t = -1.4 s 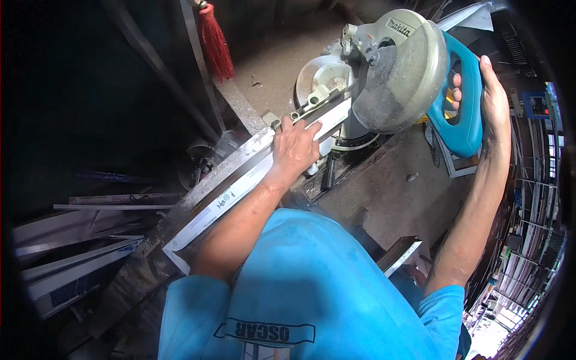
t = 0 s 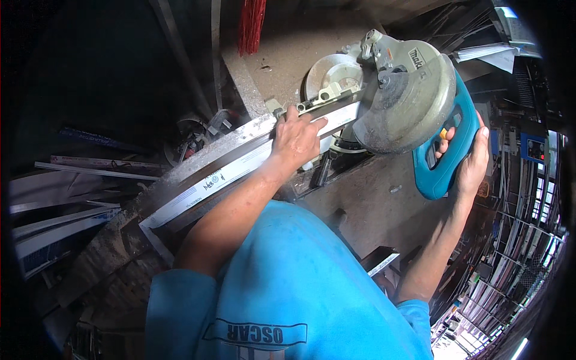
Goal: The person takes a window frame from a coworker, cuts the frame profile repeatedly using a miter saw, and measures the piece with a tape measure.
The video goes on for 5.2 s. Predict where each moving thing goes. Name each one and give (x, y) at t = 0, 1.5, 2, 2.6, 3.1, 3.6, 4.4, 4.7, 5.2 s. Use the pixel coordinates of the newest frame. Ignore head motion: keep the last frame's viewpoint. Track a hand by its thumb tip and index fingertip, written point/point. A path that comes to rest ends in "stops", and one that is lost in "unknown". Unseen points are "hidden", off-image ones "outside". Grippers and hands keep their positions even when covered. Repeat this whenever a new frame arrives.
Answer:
white and dark window frame section: (245, 160) (248, 161) (247, 162) (243, 162) (241, 160) (229, 168) (257, 188) (259, 188) (248, 172)
Makita miter saw head with teal handle: (419, 103) (398, 113) (398, 113) (394, 113) (437, 93) stops
left hand: (312, 138)/(322, 122) (312, 137)/(324, 124) (312, 138)/(324, 122) (313, 137)/(323, 121) (313, 136)/(323, 120) (271, 158)/(283, 127) (253, 210)/(267, 176) (252, 206)/(266, 173) (270, 173)/(284, 145)
right hand: (487, 128)/(468, 106) (447, 160)/(444, 135) (443, 162)/(441, 137) (428, 164)/(429, 142) (505, 96)/(475, 101) (386, 152)/(376, 151) (334, 165)/(330, 147) (329, 158)/(326, 143) (333, 133)/(334, 130)

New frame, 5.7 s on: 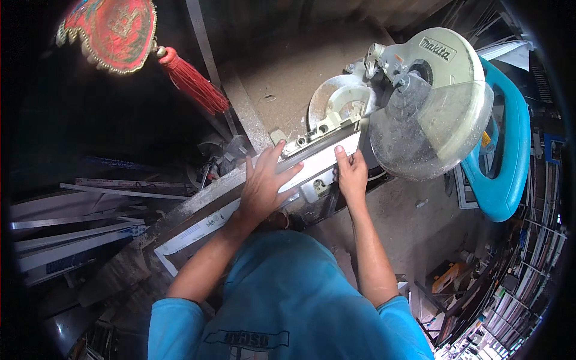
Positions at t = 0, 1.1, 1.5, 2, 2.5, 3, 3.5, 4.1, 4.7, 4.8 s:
white and dark window frame section: (252, 193) (240, 195) (240, 194) (240, 196) (244, 189) (258, 176) (246, 185) (247, 189) (251, 193) (251, 193)
Makita miter saw head with teal handle: (448, 110) (448, 110) (448, 110) (448, 110) (448, 110) (448, 110) (445, 119) (442, 113) (428, 125) (427, 125)
left hand: (290, 192)/(301, 166) (303, 182)/(311, 156) (302, 179)/(311, 154) (308, 177)/(316, 153) (303, 170)/(317, 147) (311, 166)/(322, 142) (313, 166)/(325, 144) (317, 168)/(330, 145) stops
right hand: (338, 148)/(338, 147) (345, 136)/(345, 136) (345, 135)/(346, 134) (345, 136)/(347, 139) (349, 135)/(342, 143) (474, 168)/(465, 155) (515, 86)/(500, 88) (505, 99)/(495, 107) (482, 147)/(475, 145) (481, 148)/(474, 146)

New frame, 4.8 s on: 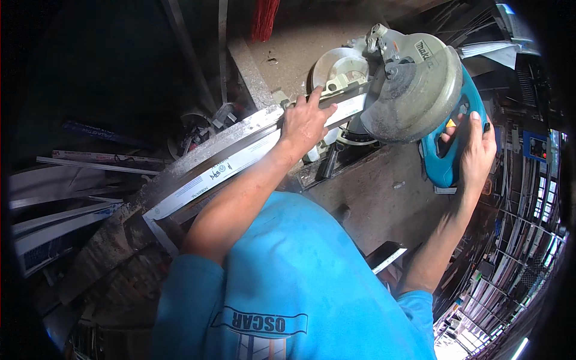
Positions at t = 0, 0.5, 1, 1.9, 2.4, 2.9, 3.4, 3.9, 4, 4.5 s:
right hand: (475, 112)/(468, 112) (475, 108)/(468, 111) (475, 107)/(468, 109) (497, 105)/(467, 108) (492, 112)/(461, 118) (489, 116)/(461, 119) (488, 117)/(460, 120) (488, 119)/(461, 120) (487, 120)/(460, 119) (478, 129)/(454, 125)

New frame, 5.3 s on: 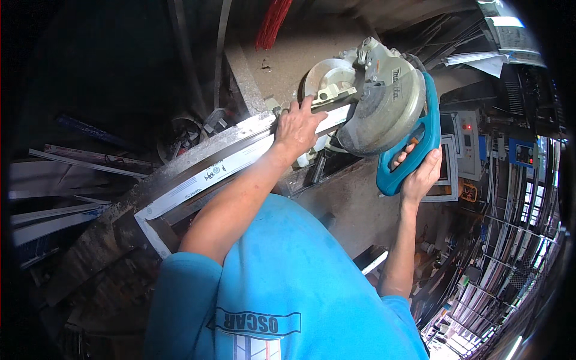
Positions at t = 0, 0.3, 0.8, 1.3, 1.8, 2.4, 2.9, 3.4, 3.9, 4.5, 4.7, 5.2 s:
white and dark window frame section: (243, 156) (242, 156) (241, 154) (234, 150) (229, 141) (244, 135) (222, 170) (202, 195) (213, 196) (214, 198) (217, 195) (224, 187)
Makita miter saw head with teal handle: (396, 108) (396, 108) (397, 111) (397, 116) (396, 122) (443, 106) (426, 94) stops
yellow and black tape measure: hidden hidden hidden hidden hidden hidden (365, 144) (360, 153) (391, 158) (373, 176) (350, 171) (305, 185)
left hand: (311, 134)/(324, 116) (311, 134)/(324, 115) (311, 135)/(323, 115) (306, 134)/(319, 114) (305, 129)/(317, 109) (301, 135)/(313, 110) (277, 165)/(288, 139) (248, 185)/(253, 157) (260, 189)/(257, 162) (262, 188)/(258, 161) (269, 182)/(266, 158) (291, 186)/(284, 178)
right hand: (439, 150)/(423, 137) (436, 151)/(422, 136) (429, 154)/(424, 135) (417, 154)/(417, 136) (419, 144)/(419, 128) (497, 105)/(479, 91) (357, 147)/(364, 136) (354, 157)/(366, 144) (390, 159)/(386, 149) (384, 159)/(359, 162) (351, 162)/(333, 157) (304, 200)/(295, 165)

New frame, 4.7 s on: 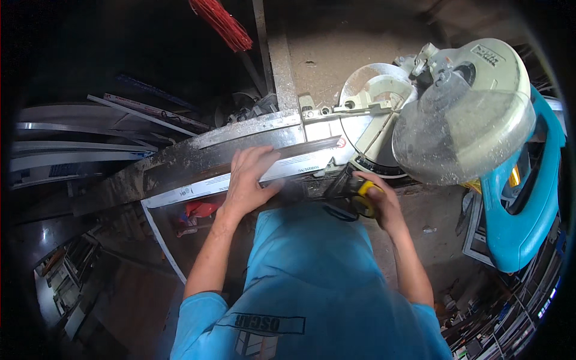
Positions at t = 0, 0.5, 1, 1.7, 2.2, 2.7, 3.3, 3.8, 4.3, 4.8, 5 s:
white and dark window frame section: (232, 176) (243, 169) stops
yellow and black tape measure: (367, 198) (303, 197) (395, 140) (379, 129) (382, 130) (378, 129) (375, 129) (370, 127) (369, 126) stops
left hand: (277, 181)/(278, 156) (289, 193)/(286, 182) (141, 175)/(139, 173) (146, 184)/(148, 182) (140, 181)/(141, 186) (139, 182)/(139, 188) (144, 178)/(142, 181) (139, 182)/(137, 185) stops
right hand: (369, 189)/(356, 177) (295, 212)/(299, 173) (398, 151)/(397, 132) (377, 145)/(373, 125) (376, 145)/(373, 127) (375, 143)/(373, 128) (375, 142)/(375, 128) (371, 138)/(372, 124) (371, 136)/(372, 123) (370, 133)/(371, 122) (369, 132)/(370, 122)

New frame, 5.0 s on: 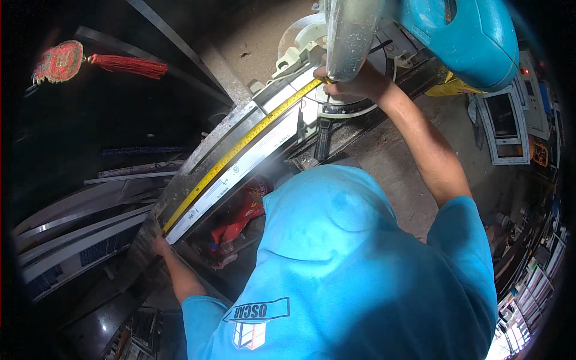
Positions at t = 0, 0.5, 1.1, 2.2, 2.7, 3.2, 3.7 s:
white and dark window frame section: (234, 167) (234, 167) (234, 167) (239, 154) (226, 175) (205, 208) (197, 248)
yellow and black tape measure: (329, 79) (333, 80) (336, 94) (398, 76) (394, 86) (405, 86) (399, 90)
left hand: (160, 229)/(160, 232) (162, 225)/(161, 228) (135, 220)/(134, 217) (232, 181)/(215, 157) (217, 208)/(206, 188) (202, 252)/(186, 221) (213, 279)/(188, 257)
right hand: (328, 83)/(323, 74) (333, 83)/(327, 74) (336, 104)/(325, 81) (393, 73)/(407, 80) (387, 87)/(405, 80) (399, 177)/(402, 164) (397, 105)/(405, 86)

